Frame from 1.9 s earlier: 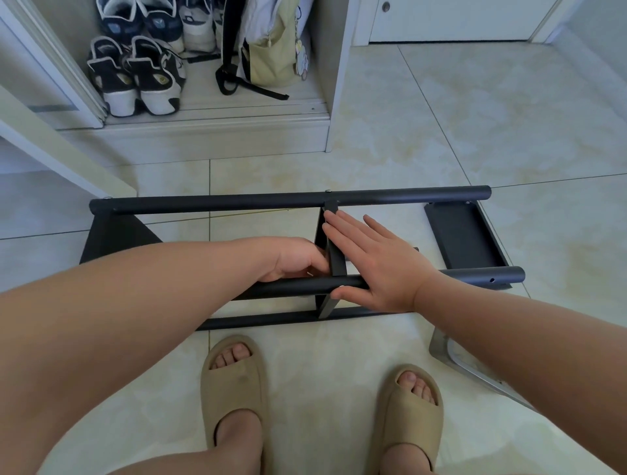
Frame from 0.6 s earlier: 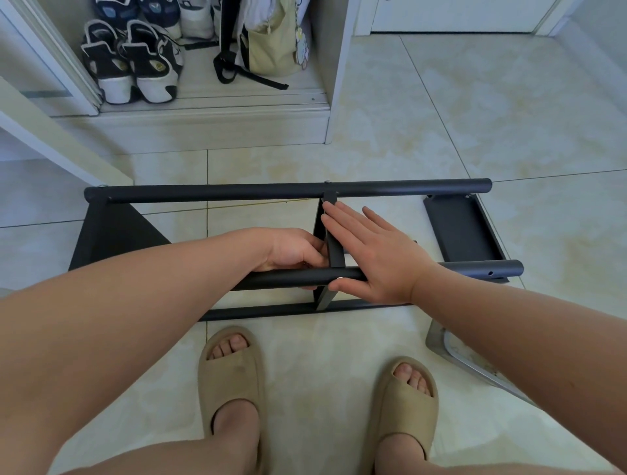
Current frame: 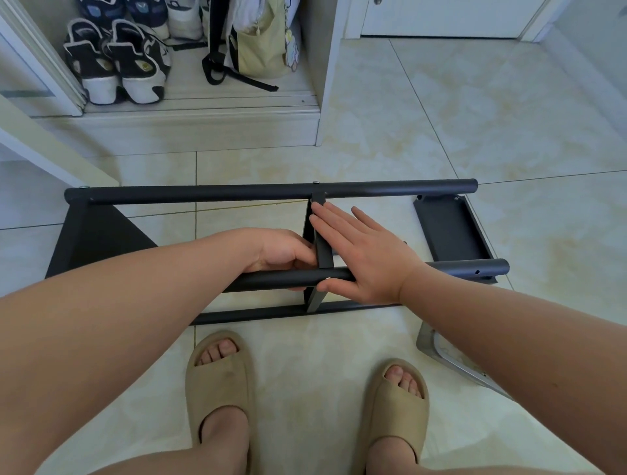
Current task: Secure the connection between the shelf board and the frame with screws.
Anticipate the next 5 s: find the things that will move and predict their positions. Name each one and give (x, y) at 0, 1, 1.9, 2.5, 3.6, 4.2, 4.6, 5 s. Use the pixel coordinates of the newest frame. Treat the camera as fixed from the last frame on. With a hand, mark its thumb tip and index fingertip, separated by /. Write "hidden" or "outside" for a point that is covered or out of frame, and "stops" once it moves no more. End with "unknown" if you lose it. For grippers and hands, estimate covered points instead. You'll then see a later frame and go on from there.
left hand: (319, 268)/(323, 273) (323, 266)/(325, 273) (315, 267)/(323, 270) (320, 265)/(324, 271) (313, 264)/(324, 264) (313, 266)/(322, 269) (308, 270)/(324, 267) (302, 262)/(274, 291)
right hand: (316, 280)/(316, 215) (317, 278)/(315, 213) (317, 279)/(315, 212) (316, 277)/(315, 212) (316, 277)/(314, 212) (315, 277)/(314, 211) (315, 277)/(314, 212) (320, 282)/(326, 207)

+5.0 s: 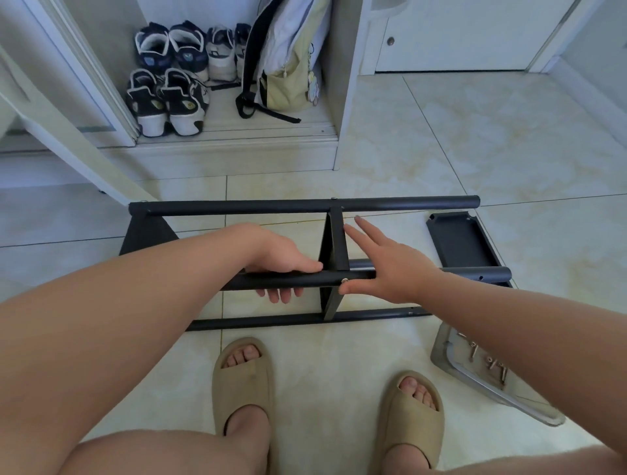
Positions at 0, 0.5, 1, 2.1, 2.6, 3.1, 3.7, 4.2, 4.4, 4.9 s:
black metal shelf frame: (335, 257) (324, 263) (312, 254) (305, 247) stops
left hand: (322, 270)/(298, 295) (282, 234)/(281, 228) (266, 189)/(273, 183) (310, 268)/(297, 272) (318, 270)/(311, 282) (318, 270)/(303, 283) (397, 266)/(391, 246) (452, 371)/(448, 360) stops
right hand: (338, 287)/(344, 222) (362, 225)/(359, 212) (328, 197)/(332, 168) (328, 284)/(328, 261) (335, 307)/(341, 304) (335, 289)/(339, 289) (430, 309)/(424, 276) (496, 354)/(487, 350) (482, 351)/(477, 341) (466, 335)/(468, 337)

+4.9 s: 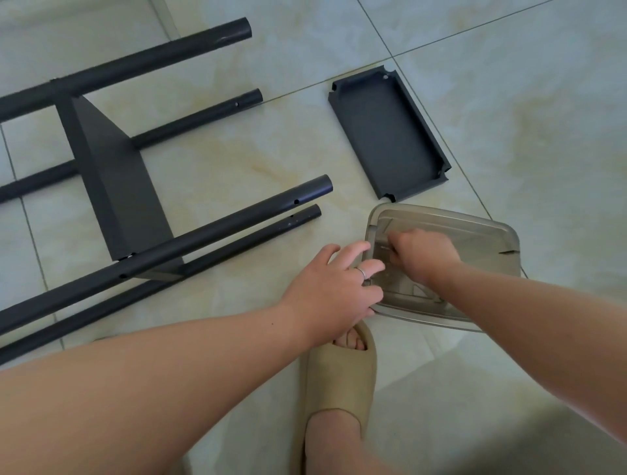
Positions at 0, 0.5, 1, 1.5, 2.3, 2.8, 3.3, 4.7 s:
silver screw: hidden (338, 207) (117, 266) (121, 285) (119, 279) hidden hidden hidden
left hand: (367, 307)/(359, 300) (266, 236)/(276, 210) (95, 221)/(115, 233) (123, 232)/(131, 258) (124, 231)/(132, 257) (121, 232)/(117, 272) (122, 231)/(122, 261) (278, 220)/(277, 193)
right hand: (392, 245)/(396, 245) (347, 206)/(355, 208) (133, 271)/(122, 276) (142, 292)/(125, 295) (126, 285)/(125, 284) (122, 279)/(131, 280) (118, 276)/(130, 280) (371, 256)/(369, 200)

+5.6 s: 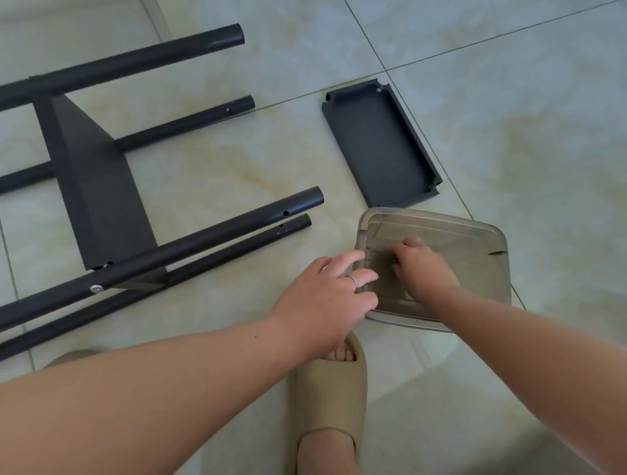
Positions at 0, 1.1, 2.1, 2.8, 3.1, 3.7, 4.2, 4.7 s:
black metal shelf frame: (96, 188) (96, 188) (102, 185) (99, 183) (104, 184) (108, 183) (106, 183) (100, 183)
left hand: (347, 306)/(361, 307) (127, 171)/(177, 211) (100, 231)/(97, 265) (88, 254)/(86, 267) (70, 263)/(102, 262) (103, 258)/(114, 251) (108, 263)/(116, 264) (112, 263)/(101, 273)
right hand: (397, 262)/(399, 259) (132, 210)/(100, 190) (93, 287)/(127, 275) (78, 288)/(57, 204) (79, 288)/(59, 206) stops

